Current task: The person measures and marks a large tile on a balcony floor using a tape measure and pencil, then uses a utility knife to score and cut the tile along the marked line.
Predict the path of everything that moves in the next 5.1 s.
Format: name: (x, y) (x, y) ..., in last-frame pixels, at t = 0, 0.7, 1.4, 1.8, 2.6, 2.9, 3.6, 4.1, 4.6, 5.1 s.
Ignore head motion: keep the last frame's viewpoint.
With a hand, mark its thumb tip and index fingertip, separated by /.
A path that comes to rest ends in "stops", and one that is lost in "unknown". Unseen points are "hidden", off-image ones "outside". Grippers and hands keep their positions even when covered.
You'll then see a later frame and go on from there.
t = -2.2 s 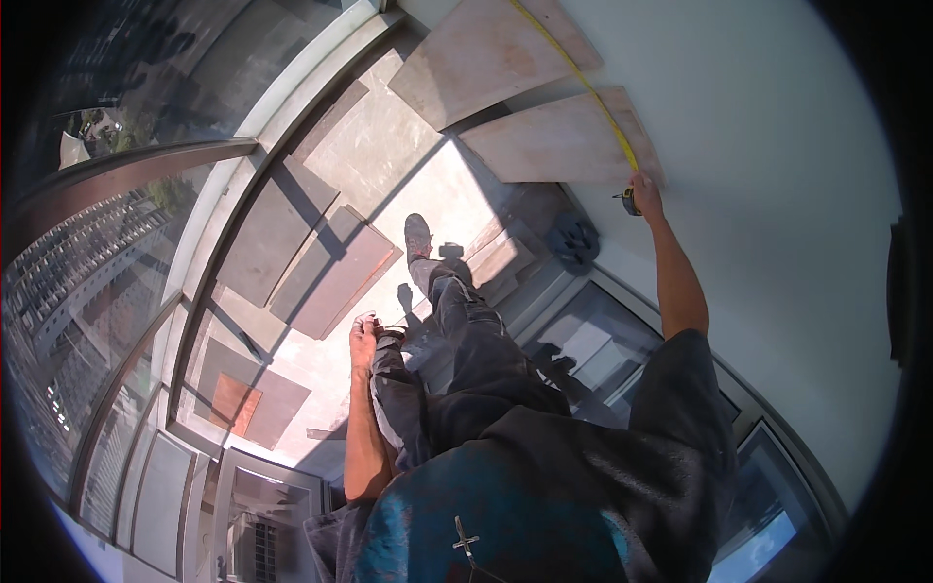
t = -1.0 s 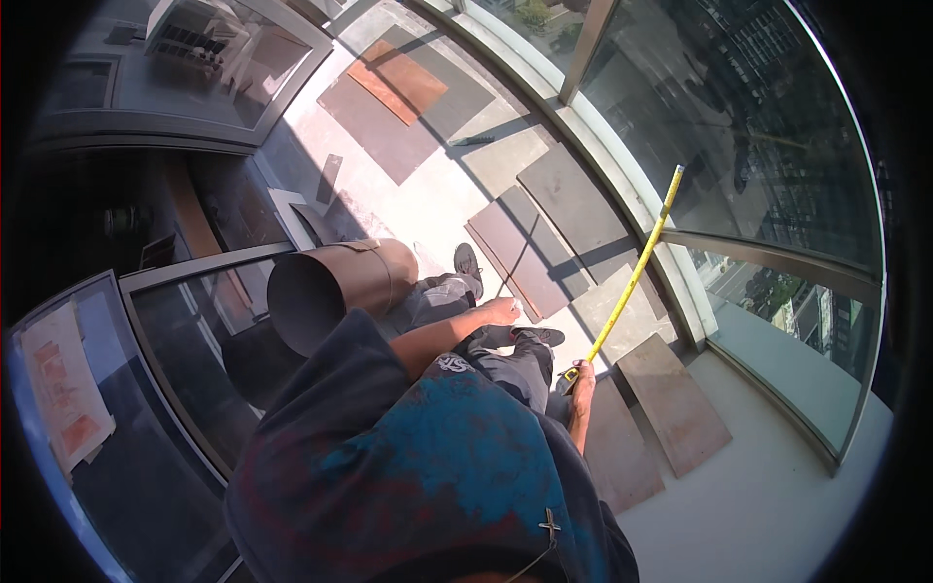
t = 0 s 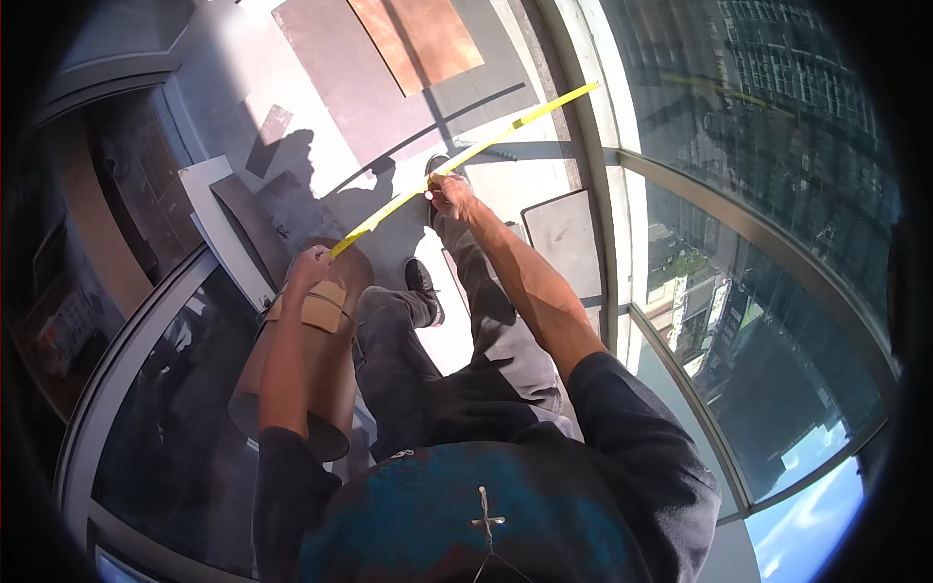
yellow tape measure: (329, 255) (320, 197) (321, 185) stops
left hand: (325, 252)/(328, 252) (316, 201)/(315, 199) (315, 185)/(314, 187) (314, 189)/(315, 188) (312, 185)/(308, 188) (313, 185)/(309, 186) stops
right hand: (430, 174)/(429, 179) (466, 116)/(465, 121) (470, 107)/(470, 112) (481, 101)/(481, 103) (467, 250)/(454, 240) (463, 232)/(453, 226) (430, 111)/(432, 112) stops

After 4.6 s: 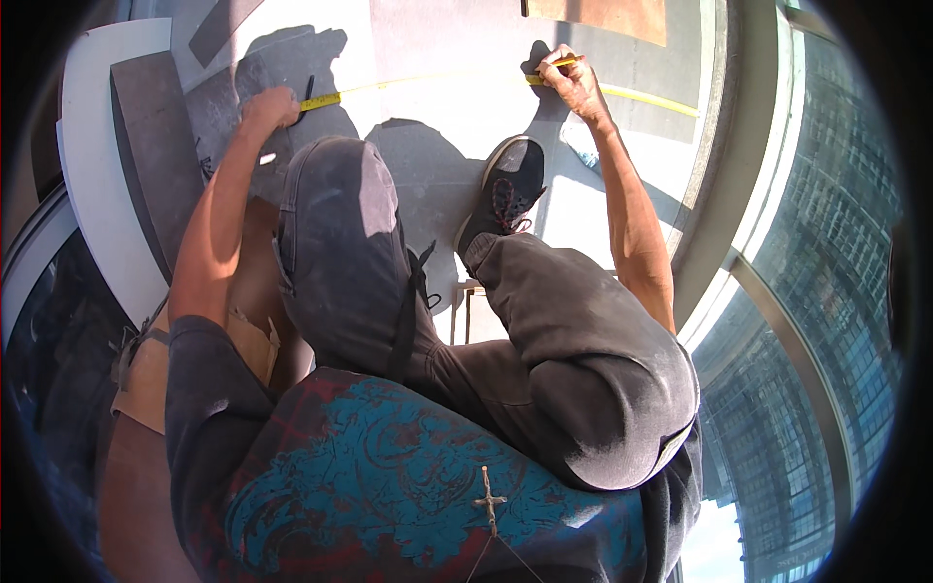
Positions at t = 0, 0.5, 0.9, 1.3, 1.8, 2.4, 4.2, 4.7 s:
yellow tape measure: (299, 108) (298, 108) (300, 107) (296, 110) (294, 106) (279, 151) (458, 546) (461, 542)
yellow pencil: (563, 63) (559, 62) (562, 60) (682, 74) (674, 95) (660, 165) hidden hidden
left hand: (291, 107)/(286, 103) (291, 109)/(289, 109) (292, 107)/(290, 105) (289, 109)/(288, 108) (290, 106)/(285, 106) (263, 130)/(261, 137) (467, 545)/(461, 545) (470, 540)/(464, 541)
right hand: (541, 67)/(547, 71) (542, 66)/(547, 71) (542, 64)/(545, 69) (667, 62)/(666, 64) (662, 84)/(656, 86) (679, 149)/(659, 145) (373, 539)/(365, 541) (385, 531)/(377, 534)

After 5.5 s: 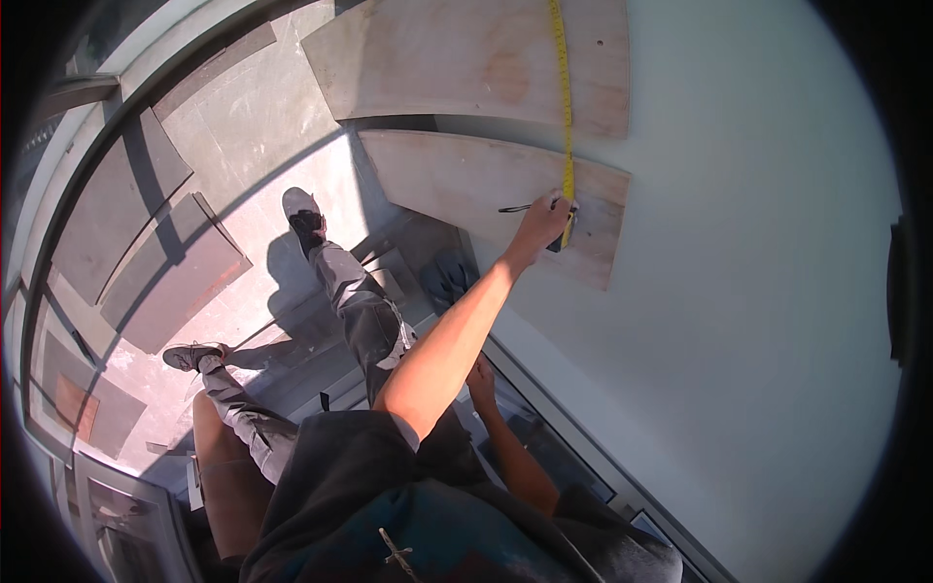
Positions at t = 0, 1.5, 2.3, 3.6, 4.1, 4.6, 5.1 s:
yellow tape measure: (563, 226) (560, 195) (148, 382) (109, 366) (108, 371) (105, 362) (105, 359)
yellow pencil: hidden hidden (293, 336) (77, 346) (70, 361) (75, 366) (79, 358)
left hand: (566, 202)/(573, 209) (558, 194)/(564, 197) (151, 389)/(153, 379) (110, 372)/(114, 367) (107, 375)/(112, 371) (109, 370)/(112, 365) (108, 366)/(111, 360)
right hand: (468, 354)/(468, 369) (479, 344)/(474, 348) (286, 343)/(312, 342) (79, 352)/(82, 344) (67, 367)/(73, 359) (78, 371)/(78, 365) (82, 362)/(81, 356)

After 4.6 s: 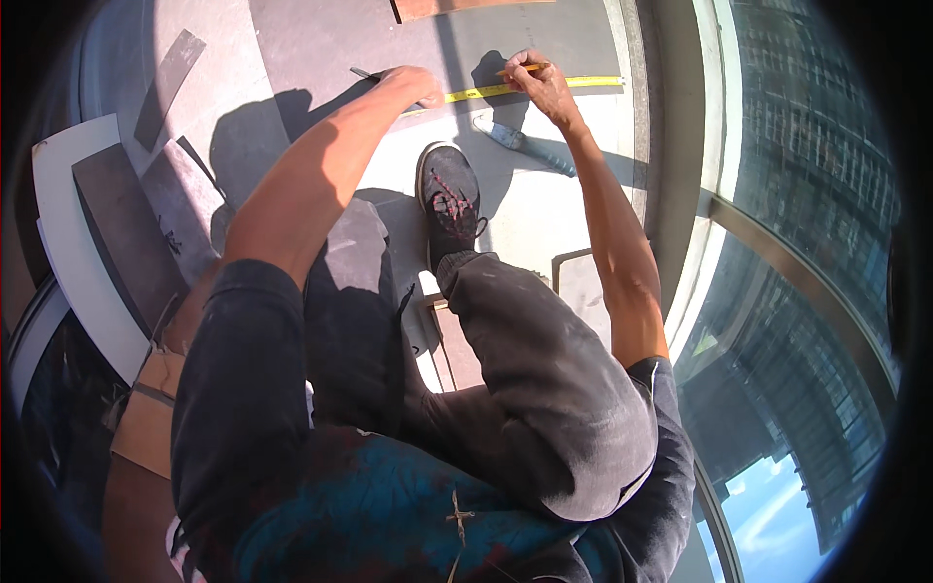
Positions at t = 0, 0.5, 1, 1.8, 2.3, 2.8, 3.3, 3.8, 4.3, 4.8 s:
yellow tape measure: (436, 99) (438, 99) (440, 101) (444, 101) (441, 101) (368, 122) (273, 165) (284, 157) (289, 156) (291, 153)
yellow pencil: (525, 69) (511, 76) (515, 73) (516, 66) (566, 66) (603, 113) (518, 87) stops
left hand: (418, 101)/(412, 102) (424, 103)/(417, 100) (423, 102)/(417, 97) (429, 103)/(418, 99) (426, 103)/(418, 98) (362, 123)/(354, 125) (273, 161)/(267, 164) (283, 153)/(275, 157) (281, 159)/(275, 155) (280, 155)/(276, 147)
right hand: (513, 63)/(513, 70) (501, 77)/(505, 77) (501, 74)/(506, 82) (501, 72)/(506, 77) (560, 59)/(557, 68) (586, 92)/(590, 102) (497, 84)/(497, 91) (497, 81)/(497, 87) (501, 80)/(505, 89) (503, 80)/(506, 89)

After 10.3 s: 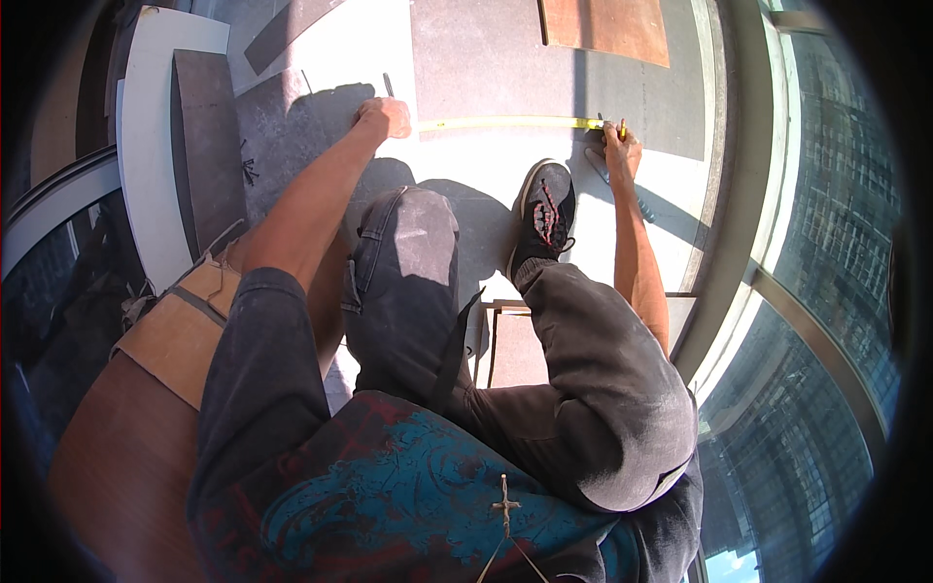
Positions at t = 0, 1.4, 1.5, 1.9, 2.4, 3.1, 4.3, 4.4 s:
yellow pencil: (622, 131) (619, 129) (620, 130) (618, 129) (620, 129) (619, 129) (628, 157) (628, 160)
right hand: (608, 125)/(608, 135) (606, 122)/(605, 132) (606, 121)/(605, 132) (606, 123)/(604, 135) (607, 124)/(604, 134) (607, 122)/(604, 134) (620, 139)/(613, 143) (622, 141)/(615, 146)

